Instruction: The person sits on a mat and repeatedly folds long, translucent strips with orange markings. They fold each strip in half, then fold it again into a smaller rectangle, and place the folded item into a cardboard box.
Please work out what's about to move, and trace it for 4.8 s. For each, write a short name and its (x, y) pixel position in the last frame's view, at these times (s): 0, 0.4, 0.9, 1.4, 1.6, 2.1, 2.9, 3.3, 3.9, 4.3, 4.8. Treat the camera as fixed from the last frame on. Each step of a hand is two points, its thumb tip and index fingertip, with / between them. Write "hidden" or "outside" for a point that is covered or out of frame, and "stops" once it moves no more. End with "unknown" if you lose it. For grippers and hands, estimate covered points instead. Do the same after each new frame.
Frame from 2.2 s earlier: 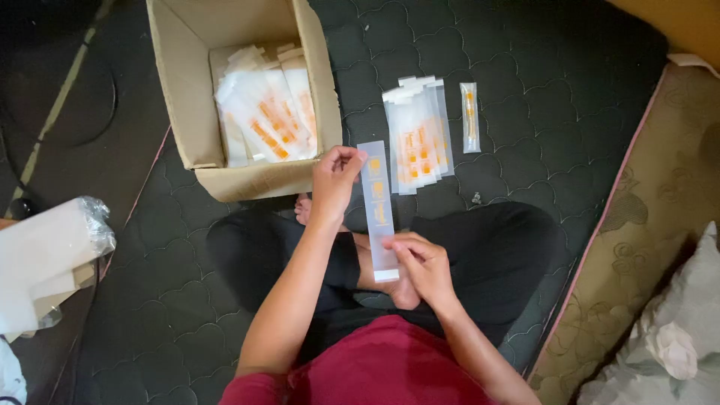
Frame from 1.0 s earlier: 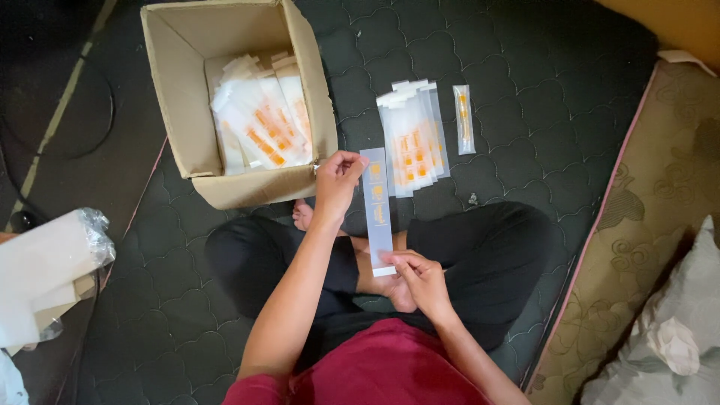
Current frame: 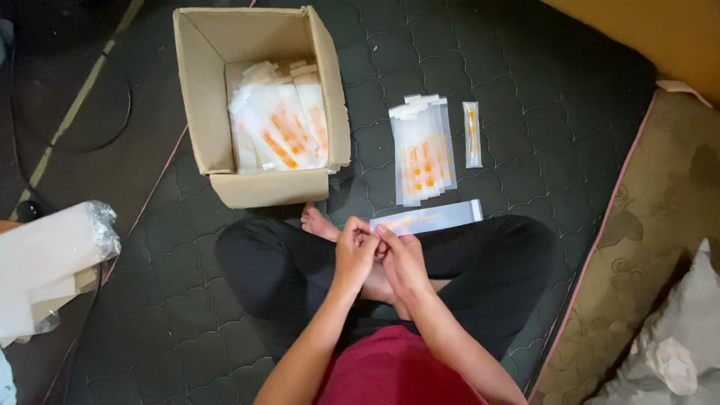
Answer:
translucent plastic strip with orange print: (425, 219) (399, 218) (393, 213) (394, 213) (395, 213) (415, 220) (395, 218) (389, 209) (388, 208) (387, 209) (395, 203)
left hand: (376, 236)/(373, 231) (347, 232)/(340, 230) (336, 222)/(328, 221) (337, 222)/(332, 222) (338, 223)/(333, 222) (372, 262)/(377, 244) (384, 179)/(384, 184) (379, 168)/(379, 172) (378, 167)/(381, 169) (380, 168)/(381, 170) (359, 173)/(358, 174)
right hand: (379, 225)/(379, 234) (400, 216)/(401, 217) (429, 207)/(434, 207) (430, 208)/(435, 208) (432, 208)/(436, 206) (433, 197)/(437, 193) (396, 230)/(398, 215) (394, 258)/(392, 243) (396, 266)/(392, 254) (393, 267)/(389, 256) (441, 244)/(439, 238)

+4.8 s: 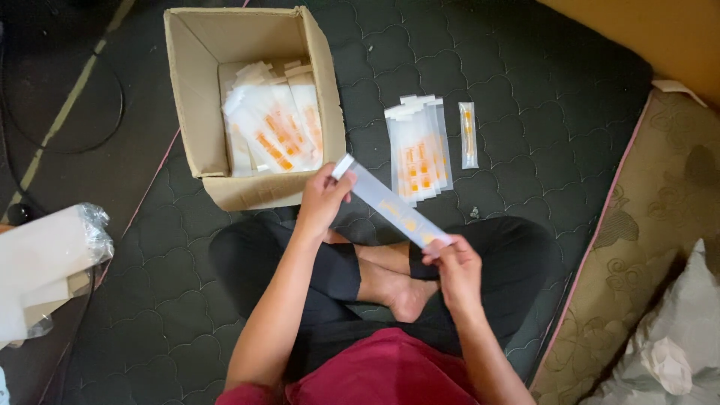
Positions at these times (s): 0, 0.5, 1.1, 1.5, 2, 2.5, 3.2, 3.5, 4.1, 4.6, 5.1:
translucent plastic strip with orange print: (391, 206) (428, 238) (375, 218) (376, 218) (377, 218) (394, 225) (396, 232) (388, 229) (384, 221) (385, 220) (381, 231)
left hand: (354, 176)/(354, 177) (382, 239)/(378, 235) (328, 224)/(323, 221) (330, 223)/(326, 222) (331, 220)/(329, 220) (343, 241)/(341, 232) (388, 213)/(388, 212) (371, 177)/(371, 179) (371, 163)/(371, 164) (370, 166)/(370, 166) (367, 172)/(368, 174)
right hand: (437, 246)/(436, 240) (383, 235)/(382, 234) (423, 215)/(427, 211) (432, 215)/(434, 212) (433, 216)/(436, 213) (442, 211)/(444, 210) (391, 228)/(396, 214) (392, 241)/(397, 223) (390, 270)/(394, 254) (392, 267)/(392, 257) (387, 290)/(388, 283)

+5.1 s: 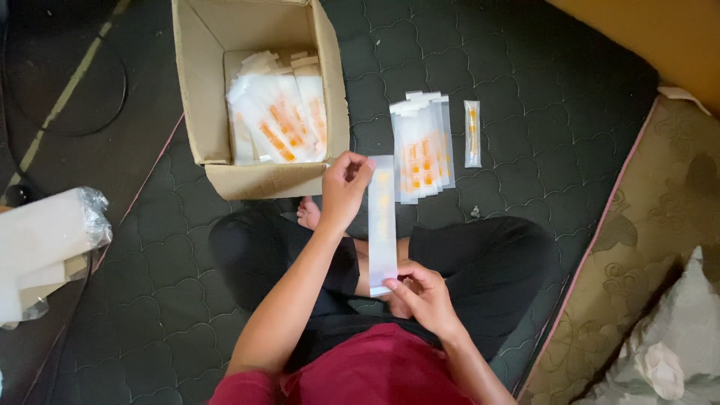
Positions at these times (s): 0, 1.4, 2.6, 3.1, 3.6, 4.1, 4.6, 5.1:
translucent plastic strip with orange print: (382, 225) (381, 208) (383, 204) (417, 157) (412, 159) (405, 150) hidden hidden
left hand: (371, 165)/(371, 167) (368, 163)/(370, 162) (376, 161)/(376, 158) (407, 124)/(404, 123) (409, 129)/(410, 123) (406, 136)/(410, 125) (227, 95)/(229, 93) (289, 141)/(287, 122)
right hand: (386, 284)/(387, 276) (389, 267)/(388, 246) (392, 273)/(386, 264) (424, 211)/(424, 203) (418, 192)/(425, 188) (415, 186)/(418, 178) (259, 114)/(254, 108) (292, 144)/(293, 135)

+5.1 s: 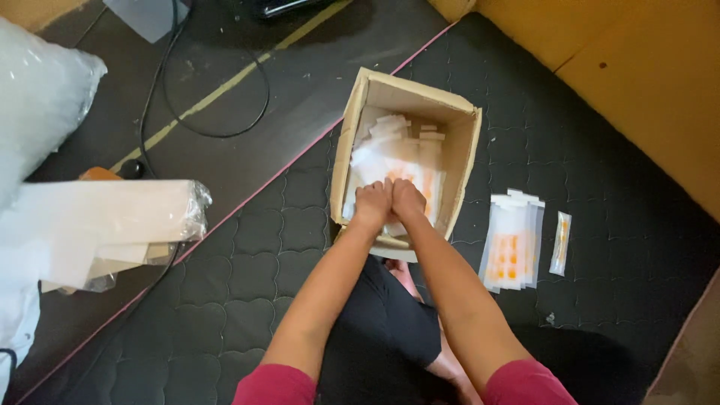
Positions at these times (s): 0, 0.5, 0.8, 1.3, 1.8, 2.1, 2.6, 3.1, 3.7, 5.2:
translucent plastic strip with orange print: hidden (405, 201) (450, 216) (491, 332) (519, 298) (527, 330) (504, 306) (488, 290) (495, 290) (516, 312)
left hand: (387, 197)/(390, 179) (403, 166)/(398, 167) (402, 224)/(377, 181) (476, 318)/(471, 291) (500, 300)/(496, 301) (513, 334)/(503, 328) (468, 296)/(464, 295) (451, 279)/(449, 278) (448, 274)/(445, 275) (520, 310)/(518, 297)
right hand: (394, 202)/(395, 193) (406, 177)/(404, 171) (469, 225)/(469, 220) (508, 338)/(502, 329) (570, 320)/(534, 311) (502, 320)/(505, 324) (508, 301)/(513, 301) (543, 306)/(546, 305) (549, 307)/(552, 306) (513, 305)/(521, 285)

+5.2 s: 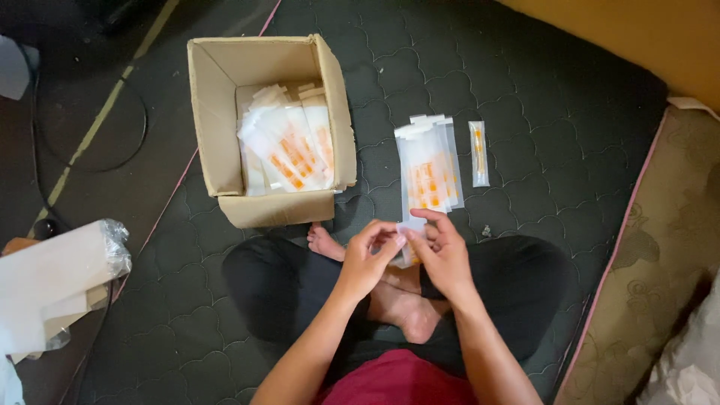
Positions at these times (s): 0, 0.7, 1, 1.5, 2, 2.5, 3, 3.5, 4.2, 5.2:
translucent plastic strip with orange print: (409, 242) (401, 246) (396, 238) (398, 240) (397, 242) (406, 230) (434, 247) (417, 244) (400, 235) (409, 237)
left hand: (404, 240)/(403, 228) (392, 186)/(392, 185) (388, 181)/(390, 178) (388, 182)/(391, 180) (390, 182)/(392, 186) (375, 181)/(376, 177) (377, 251)/(374, 246) (354, 253)/(347, 253) (338, 244)/(332, 245) (343, 246)/(340, 245)
right hand: (411, 236)/(416, 213) (405, 258)/(411, 234) (399, 285)/(407, 256) (401, 288)/(408, 259) (399, 289)/(401, 273) (431, 273)/(433, 266) (455, 246)/(434, 241) (408, 246)/(412, 243) (440, 236)/(444, 231) (449, 235)/(454, 228)

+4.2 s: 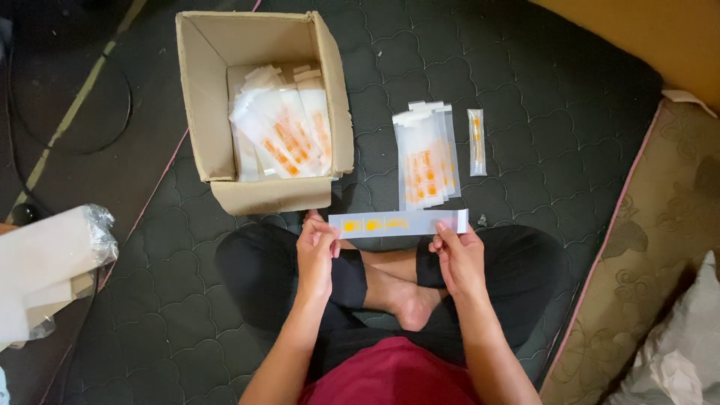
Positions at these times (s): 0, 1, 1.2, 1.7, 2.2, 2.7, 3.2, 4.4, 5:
translucent plastic strip with orange print: (398, 224) (408, 226) (429, 234) (403, 241) (388, 227) (384, 217) (388, 214) (403, 230) (383, 231)
left hand: (336, 232)/(330, 233) (340, 235)/(338, 233) (375, 262)/(371, 258) (395, 234)/(393, 231) (377, 178)/(378, 180) (374, 171)/(376, 171) (377, 169)/(378, 170) (384, 221)/(391, 204) (365, 179)/(366, 175)
right hand: (439, 225)/(442, 220) (447, 224)/(453, 217) (455, 222)/(461, 212) (400, 240)/(403, 232) (395, 260)/(398, 247) (393, 280)/(395, 266) (396, 281)/(397, 266) (420, 237)/(409, 223) (395, 260)/(386, 254)

